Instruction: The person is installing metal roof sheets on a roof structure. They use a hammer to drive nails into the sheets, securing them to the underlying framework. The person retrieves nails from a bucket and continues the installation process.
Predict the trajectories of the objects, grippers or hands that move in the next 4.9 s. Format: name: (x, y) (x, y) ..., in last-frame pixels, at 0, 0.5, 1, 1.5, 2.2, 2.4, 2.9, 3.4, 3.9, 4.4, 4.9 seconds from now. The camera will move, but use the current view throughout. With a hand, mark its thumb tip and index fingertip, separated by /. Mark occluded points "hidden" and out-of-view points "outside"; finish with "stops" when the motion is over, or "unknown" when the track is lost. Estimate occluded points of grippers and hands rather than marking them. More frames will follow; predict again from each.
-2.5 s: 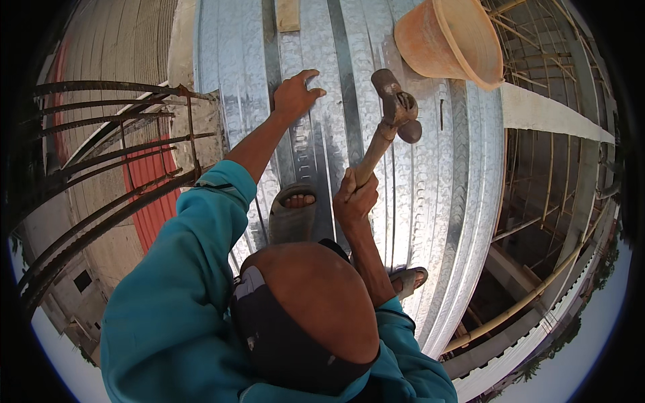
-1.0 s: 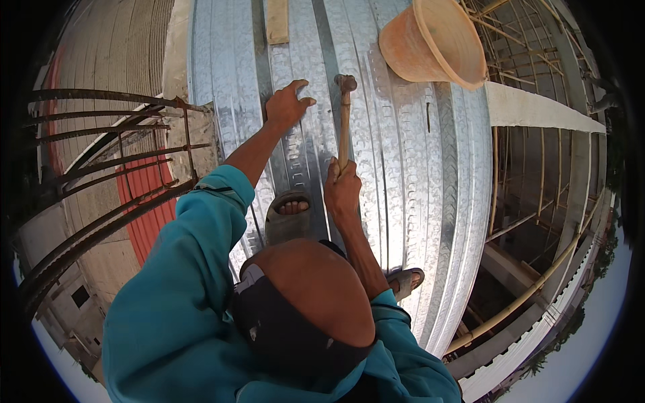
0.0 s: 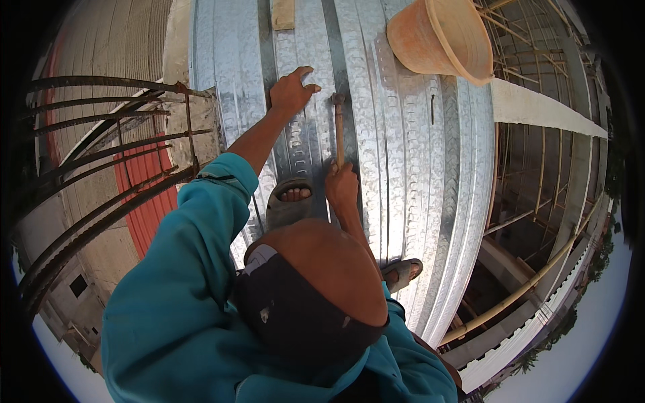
ball-peen hammer with wooden handle: (340, 132) (332, 121) (366, 127) (328, 130) (426, 147) (423, 129) (436, 129) (438, 135) (425, 130) (421, 120) (443, 112)
small steel nail: hidden hidden hidden hidden (371, 126) (394, 156) (398, 149) (392, 99) (397, 92) stops
left hand: (321, 90)/(311, 73) (309, 95)/(299, 77) (315, 90)/(305, 72) (313, 88)/(302, 70) (378, 121)/(373, 116) (403, 146)/(398, 144) (405, 147)/(399, 141) (392, 100)/(392, 96) (394, 92)/(397, 89) (390, 89)/(392, 85) (389, 91)/(388, 89)
right hand: (333, 163)/(342, 171) (323, 158)/(333, 164) (339, 154)/(344, 164) (319, 162)/(329, 168) (398, 177)/(402, 188) (386, 161)/(395, 167) (398, 159)/(406, 160) (415, 163)/(417, 170) (415, 164)/(413, 169) (415, 155)/(413, 157) (425, 150)/(424, 157)

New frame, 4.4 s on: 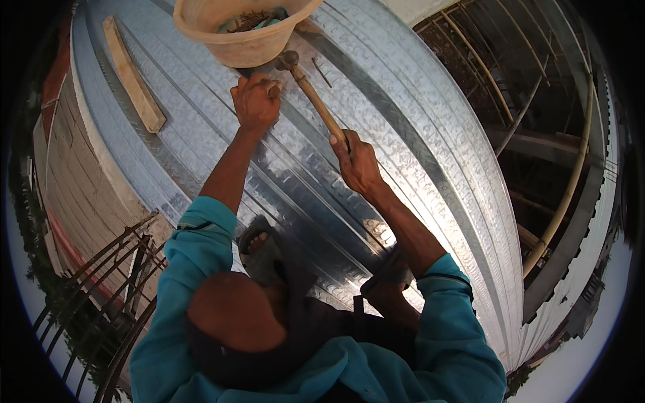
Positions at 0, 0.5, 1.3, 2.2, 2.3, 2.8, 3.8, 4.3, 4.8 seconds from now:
ball-peen hammer with wooden handle: (313, 98) (320, 73) (319, 88) (311, 107) (308, 80) (361, 117) (357, 129) (351, 126) (341, 119)
left hand: (275, 90)/(275, 84) (278, 92)/(277, 90) (282, 92)/(280, 91) (249, 93)/(243, 82) (255, 97)/(249, 87) (281, 89)/(279, 92) (274, 88)/(288, 76) (281, 86)/(282, 78) (276, 87)/(280, 82)
right hand: (331, 139)/(339, 137) (329, 130)/(341, 133) (327, 134)/(340, 137) (328, 131)/(346, 132) (327, 128)/(345, 133) (370, 156)/(380, 160) (365, 164)/(373, 171) (362, 164)/(371, 169) (354, 158)/(364, 164)

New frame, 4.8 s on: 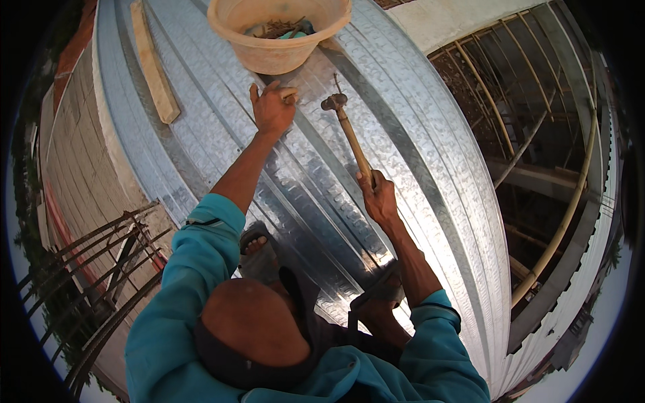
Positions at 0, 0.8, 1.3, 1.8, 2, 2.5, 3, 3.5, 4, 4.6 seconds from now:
ball-peen hammer with wooden handle: (350, 136) (318, 101) (332, 83) (419, 110) (329, 113) (322, 107) (356, 70) (449, 121) (325, 109) (334, 100)
left hand: (291, 98)/(295, 93) (292, 98)/(282, 72) (287, 118)/(267, 99) (283, 121)/(265, 106) (280, 115)/(261, 100) (284, 121)/(265, 106) stops
right hand: (358, 174)/(367, 182) (334, 145)/(350, 149) (341, 141)/(354, 134) (348, 150)/(359, 149) (343, 143)/(358, 148) (339, 151)/(353, 155) (338, 129)/(349, 137) (347, 139)/(356, 142) (341, 147)/(356, 151) (345, 143)/(360, 146)

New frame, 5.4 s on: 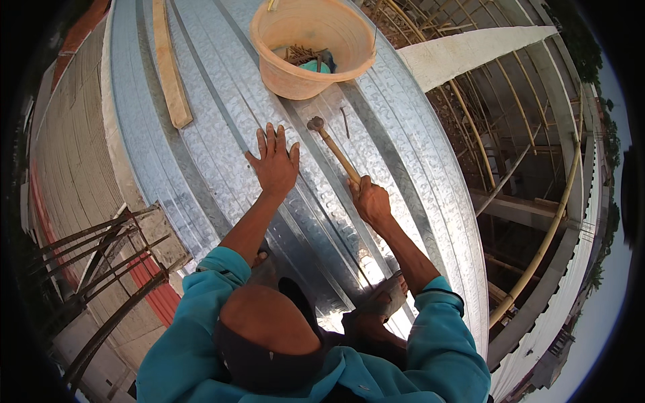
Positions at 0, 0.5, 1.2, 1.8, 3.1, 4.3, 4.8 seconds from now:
ball-peen hammer with wooden handle: (336, 150) (371, 153) (375, 158) (371, 154) (386, 147) (380, 149) (435, 42)
long bent rusty nail: (345, 122) (345, 122) (345, 122) (345, 122) (361, 176) (359, 175) (336, 34)
small steel nail: hidden hidden hidden hidden (360, 166) (331, 184) (336, 139)
left hand: (295, 146)/(280, 128) (310, 34)/(307, 31) (287, 62)/(289, 58) (291, 41)/(288, 42) (348, 171)/(347, 168) (321, 188)/(318, 189) (332, 148)/(327, 145)
right hand: (348, 184)/(363, 188) (365, 185)/(374, 188) (367, 186)/(376, 193) (366, 182)/(375, 189) (365, 183)/(377, 185) (360, 190)/(369, 188) (405, 74)/(415, 77)

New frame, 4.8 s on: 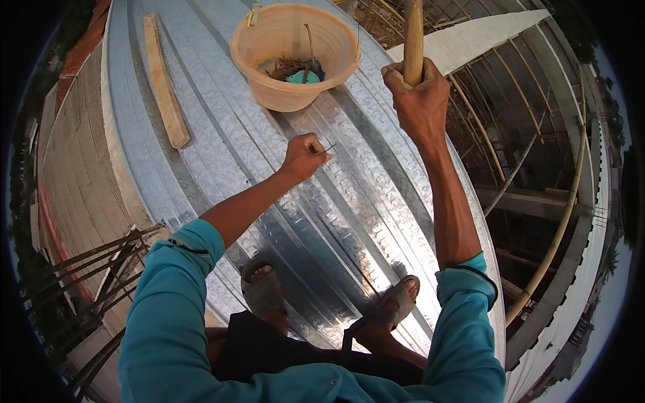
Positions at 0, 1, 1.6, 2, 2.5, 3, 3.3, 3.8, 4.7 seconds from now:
ball-peen hammer with wooden handle: (413, 35) (391, 141) (388, 127) (399, 132) (369, 136) (377, 126) (369, 136) (391, 111) (376, 125)
small steel nail: (331, 147) (350, 117) (349, 115) (350, 116) (351, 115) (348, 116) (345, 119) hidden hidden
left hand: (327, 157)/(322, 155) (347, 119)/(346, 115) (345, 118)/(345, 114) (344, 118)/(345, 114) (345, 119)/(347, 114) (342, 120)/(344, 115) (343, 116)/(342, 113) (343, 128)/(332, 110) (326, 130)/(311, 93)
right hand: (386, 73)/(398, 75) (388, 180)/(395, 180) (386, 167)/(392, 164) (383, 169)/(392, 165) (373, 167)/(384, 172) (375, 166)/(385, 166) (371, 168)/(382, 172) (392, 153)/(399, 161) (383, 159)/(390, 169)

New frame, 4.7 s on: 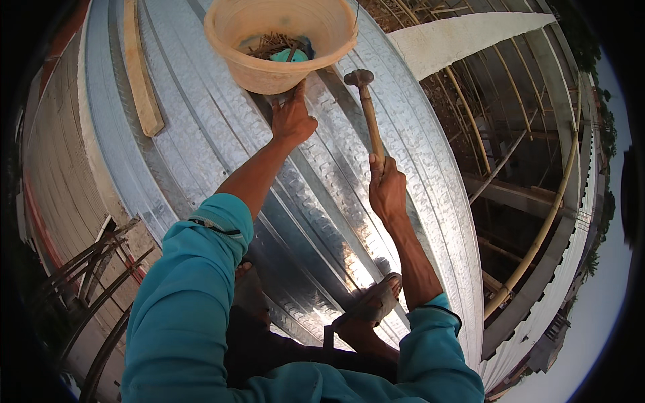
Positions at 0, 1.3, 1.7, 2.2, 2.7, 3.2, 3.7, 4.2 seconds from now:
ball-peen hammer with wooden handle: (369, 116) (352, 115) (356, 132) (356, 119) (388, 109) (354, 132) (453, 182) (477, 327)
orange plastic bucket of nails: (280, 40) (280, 40) (280, 40) (280, 40) (280, 40) (280, 40) (291, 24) (281, 51)
left hand: (311, 116)/(297, 74) (313, 113)/(297, 71) (313, 110)/(299, 70) (312, 114)/(296, 74) (311, 114)/(296, 74) (316, 116)/(302, 78) (293, 90)/(273, 93) (250, 89)/(257, 83)
right hand: (374, 155)/(381, 165) (362, 151)/(372, 163) (363, 161)/(374, 172) (358, 163)/(367, 171) (361, 150)/(371, 158) (356, 156)/(367, 168) (461, 207)/(472, 213) (474, 347)/(475, 346)

